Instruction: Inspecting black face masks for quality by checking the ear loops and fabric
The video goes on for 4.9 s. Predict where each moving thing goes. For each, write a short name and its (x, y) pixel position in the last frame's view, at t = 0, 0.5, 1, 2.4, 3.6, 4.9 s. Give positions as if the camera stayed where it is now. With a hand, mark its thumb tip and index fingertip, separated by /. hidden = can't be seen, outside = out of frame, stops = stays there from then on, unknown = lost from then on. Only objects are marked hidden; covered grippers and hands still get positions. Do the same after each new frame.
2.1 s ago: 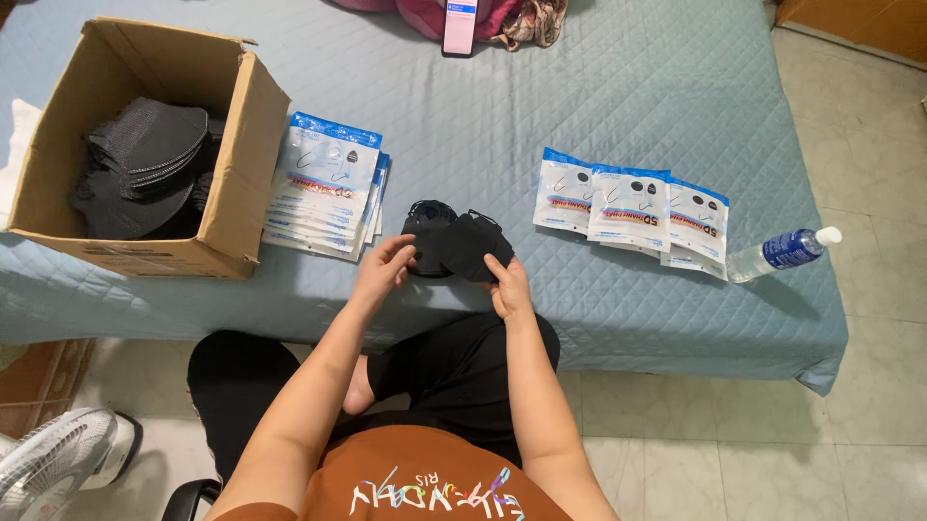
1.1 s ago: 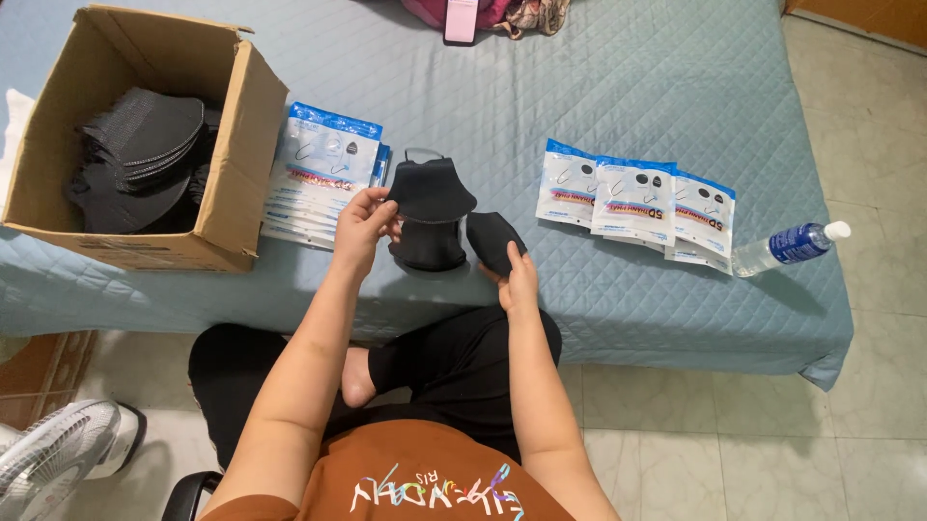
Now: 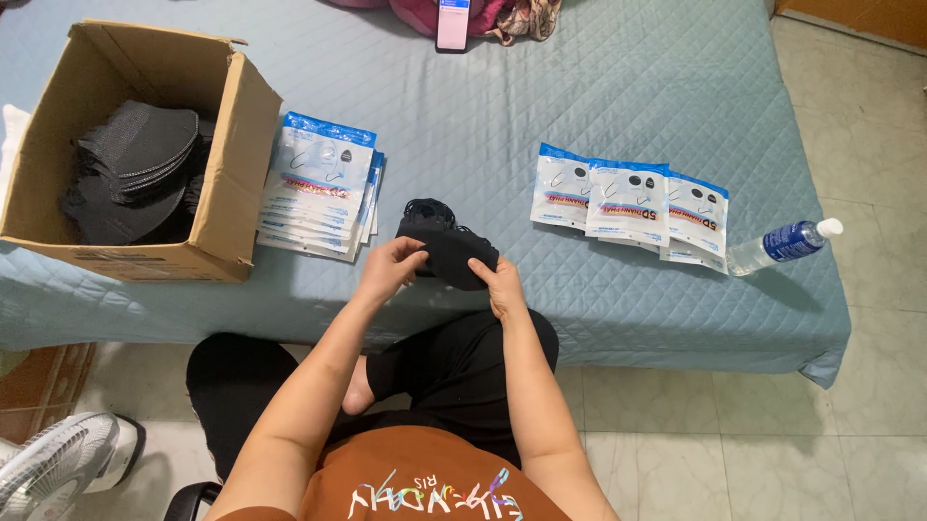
stack of black face masks: (427, 216) (427, 216) (427, 216) (440, 254) (266, 359) (230, 418)
small bunch of black face masks: (468, 259) (462, 257) (490, 247) hidden hidden hidden
black face mask: (445, 252) (443, 252) (425, 242) hidden hidden hidden
left hand: (426, 255)/(425, 248) (414, 248)/(413, 243) (394, 248)/(393, 236) (422, 258)/(403, 240) (407, 327)/(394, 271) (320, 401)/(324, 369)
right hand: (468, 257)/(474, 251) (484, 245)/(477, 246) (514, 239)/(506, 241) (454, 264)/(464, 246) (415, 315)/(417, 298) (350, 211)/(354, 213)

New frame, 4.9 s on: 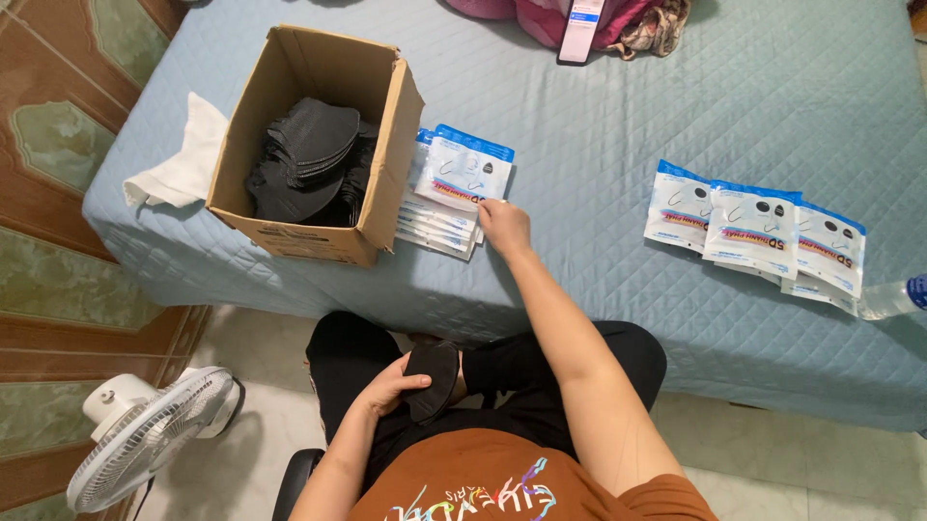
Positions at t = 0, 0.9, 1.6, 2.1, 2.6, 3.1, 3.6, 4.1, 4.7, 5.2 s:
stack of black face masks: (430, 378) (521, 305) (538, 302) (519, 297) (557, 294) hidden hidden hidden hidden hidden
white and blue mask pouch: (465, 171) (560, 249) (598, 253) (605, 254) (610, 255) (603, 254) (595, 251) (599, 245) (764, 245) (849, 251)
left hand: (434, 380)/(435, 351) (521, 309)/(517, 276) (550, 268)/(522, 257) (513, 265)/(511, 260) (554, 292)/(553, 283) (558, 260)/(547, 243) (511, 244)/(503, 251) (550, 272)/(540, 268) (577, 306)/(578, 272) (576, 314)/(576, 277)
right hand: (477, 206)/(479, 208) (545, 287)/(547, 286) (548, 281)/(551, 283) (545, 281)/(546, 258) (550, 276)/(553, 280) (547, 277)/(551, 280) (542, 287)/(547, 284) (590, 252)/(589, 258) (742, 259)/(738, 264) (852, 261)/(841, 274)

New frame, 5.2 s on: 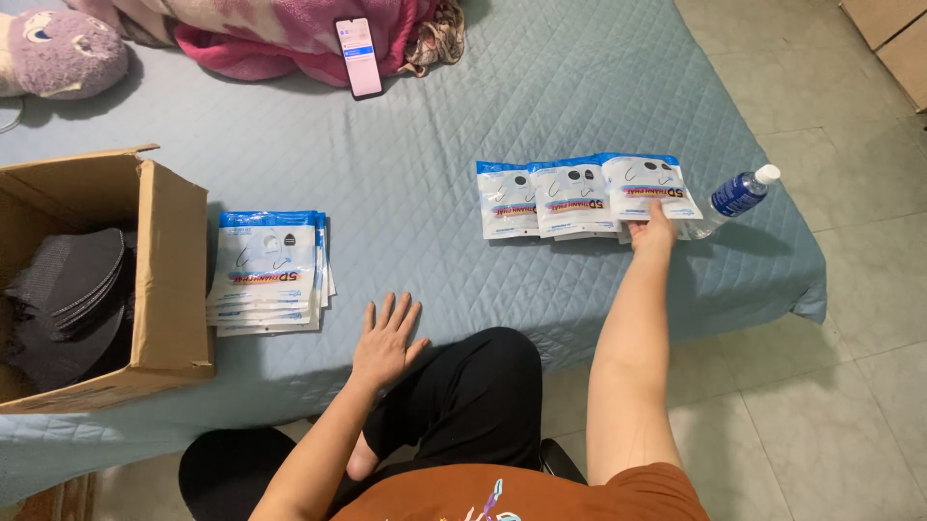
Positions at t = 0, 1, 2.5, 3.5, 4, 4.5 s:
thick bunch of black face masks: (70, 275) (70, 275) (43, 262) (403, 302) (404, 313) (414, 302)
left hand: (428, 340)/(418, 304) (398, 397)/(394, 348) (44, 289)/outside (384, 327)/(378, 306) (393, 327)/(383, 304) (393, 307)/(376, 284)
right hand: (660, 191)/(661, 204) (379, 324)/(384, 285) (387, 319)/(381, 289) (412, 325)/(413, 300) (401, 315)/(408, 305) (436, 276)/(407, 294)

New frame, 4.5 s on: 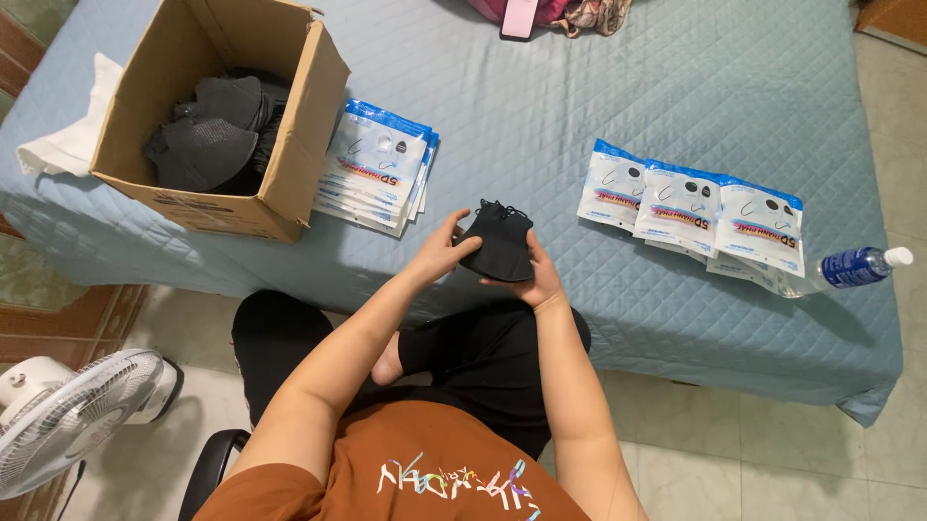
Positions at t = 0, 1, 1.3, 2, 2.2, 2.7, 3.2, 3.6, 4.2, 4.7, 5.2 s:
thick bunch of black face masks: (498, 243) (510, 232) (536, 224) (534, 223) (528, 226) (520, 224) (513, 226) (509, 229) (555, 223) (544, 224) (534, 225)
black face mask: hidden (500, 220) (486, 180) (470, 223) (470, 227) (470, 240) (470, 240) (470, 240) (470, 240) hidden hidden
black face mask: hidden hidden hidden hidden hidden hidden (502, 225) (498, 228) (475, 174) (474, 226) (471, 242)
left hand: (481, 239)/(469, 214) (468, 219)/(467, 215) (449, 195)/(448, 192) (442, 227)/(444, 214) (443, 229)/(446, 215) (448, 234)/(443, 217) (479, 225)/(467, 219) (462, 222)/(463, 226) (441, 196)/(440, 189) (445, 236)/(446, 222) (441, 240)/(444, 225)
right hand: (531, 227)/(496, 233) (527, 238)/(515, 233) (549, 234)/(543, 232) (547, 236)/(544, 232) (541, 238)/(537, 232) (535, 237)/(533, 229) (524, 239)/(526, 226) (524, 238)/(526, 227) (563, 231)/(560, 232) (557, 231)/(553, 231) (548, 231)/(545, 231)

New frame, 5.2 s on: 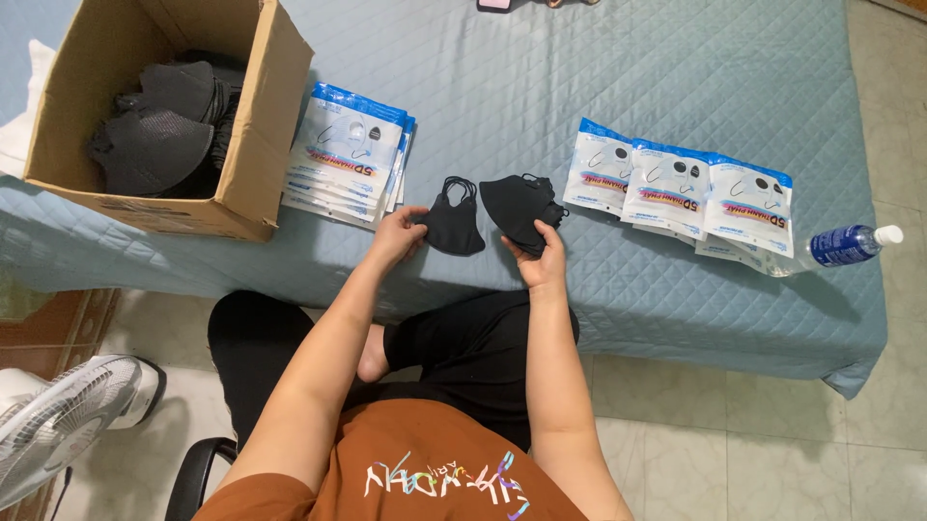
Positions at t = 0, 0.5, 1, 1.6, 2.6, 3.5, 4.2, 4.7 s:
thick bunch of black face masks: (520, 211) (496, 218) (493, 218) (536, 210) (516, 212) (495, 219) (493, 220) (533, 210)
black face mask: hidden (481, 219) (476, 217) (456, 198) (453, 223) (453, 238) stops
black face mask: hidden hidden hidden hidden hidden (484, 220) (475, 214) (454, 205)
left hand: (424, 230)/(427, 213) (455, 210)/(447, 205) (450, 215)/(449, 215) (429, 200)/(429, 188) (428, 224)/(427, 210) (456, 216)/(449, 195) (446, 213)/(446, 211) (429, 208)/(425, 195)
right hand: (535, 218)/(531, 217) (510, 227)/(510, 215) (506, 226)/(506, 214) (547, 215)/(542, 217) (537, 216)/(525, 218) (508, 223)/(505, 215) (507, 223)/(504, 216) (547, 215)/(541, 217)

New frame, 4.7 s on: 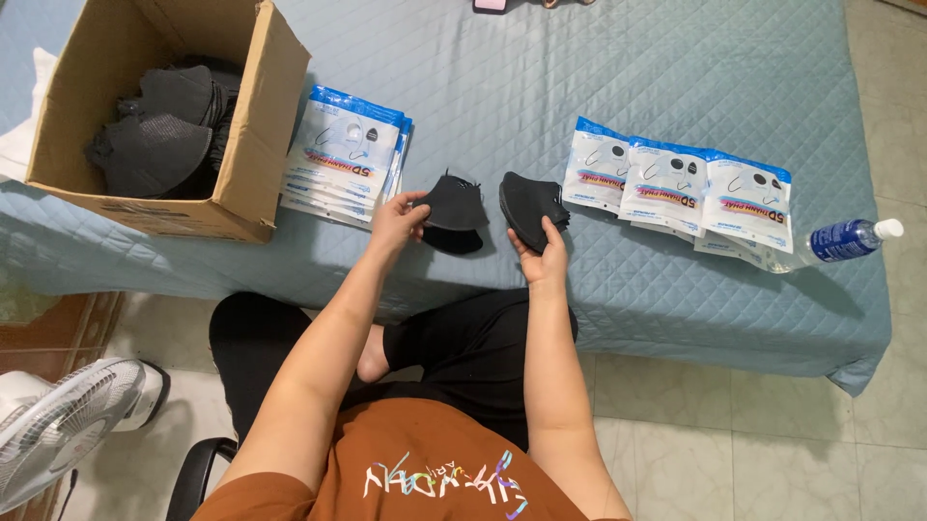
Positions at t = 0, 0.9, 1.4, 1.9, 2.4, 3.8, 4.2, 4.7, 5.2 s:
thick bunch of black face masks: (532, 208) (515, 212) (512, 212) (505, 214) (492, 219) (524, 210) (519, 210) (501, 217) (478, 229)
black face mask: (452, 204) (453, 222) (449, 225) (449, 225) (449, 225) hidden hidden hidden hidden
black face mask: hidden hidden hidden hidden (479, 218) (449, 220) stops
left hand: (428, 208)/(424, 195) (428, 226)/(427, 212) (422, 209)/(423, 203) (424, 204)/(424, 203) (463, 213)/(447, 202) (420, 223)/(413, 218) (419, 228)/(414, 224) (446, 253)/(440, 206) (450, 253)/(440, 209)
right hand: (546, 214)/(540, 216) (534, 216)/(527, 215) (533, 216)/(526, 215) (523, 218)/(515, 218) (505, 226)/(500, 216) (534, 216)/(533, 216) (531, 218)/(527, 214) (515, 223)/(515, 215) (492, 233)/(492, 223)

